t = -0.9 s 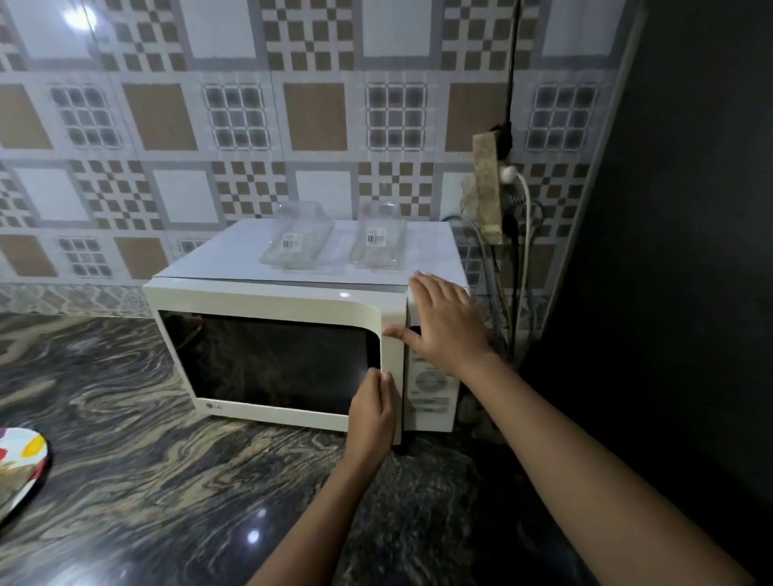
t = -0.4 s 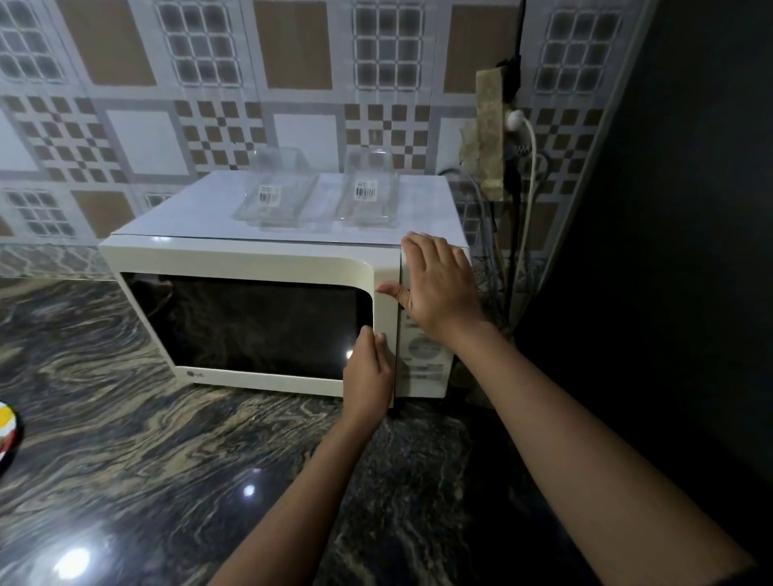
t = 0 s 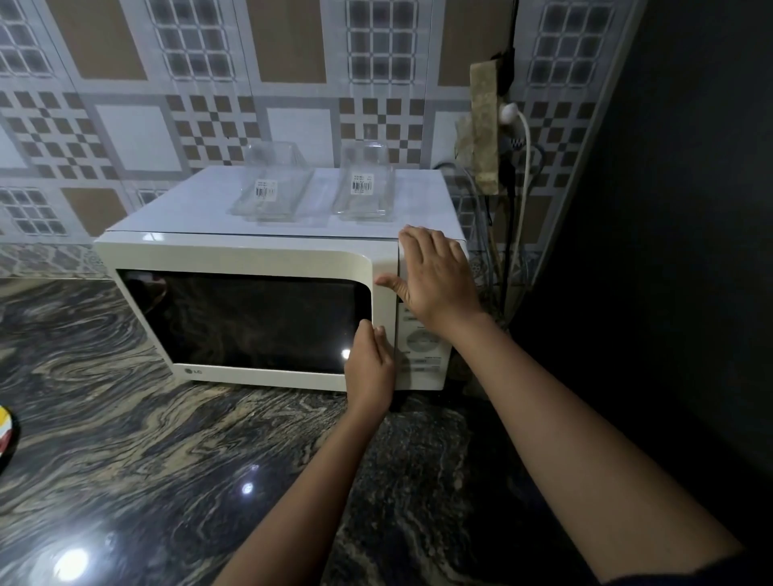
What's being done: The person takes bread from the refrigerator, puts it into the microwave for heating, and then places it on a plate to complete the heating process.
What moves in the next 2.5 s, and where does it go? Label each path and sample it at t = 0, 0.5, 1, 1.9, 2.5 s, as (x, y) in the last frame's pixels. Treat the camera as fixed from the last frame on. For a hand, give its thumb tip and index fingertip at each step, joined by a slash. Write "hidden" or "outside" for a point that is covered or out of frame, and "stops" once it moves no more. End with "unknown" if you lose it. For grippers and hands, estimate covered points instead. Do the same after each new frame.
right hand: (372, 263)/(405, 255) (369, 274)/(398, 227) (344, 234)/(374, 256) (363, 217)/(372, 240) (361, 230)/(367, 241)

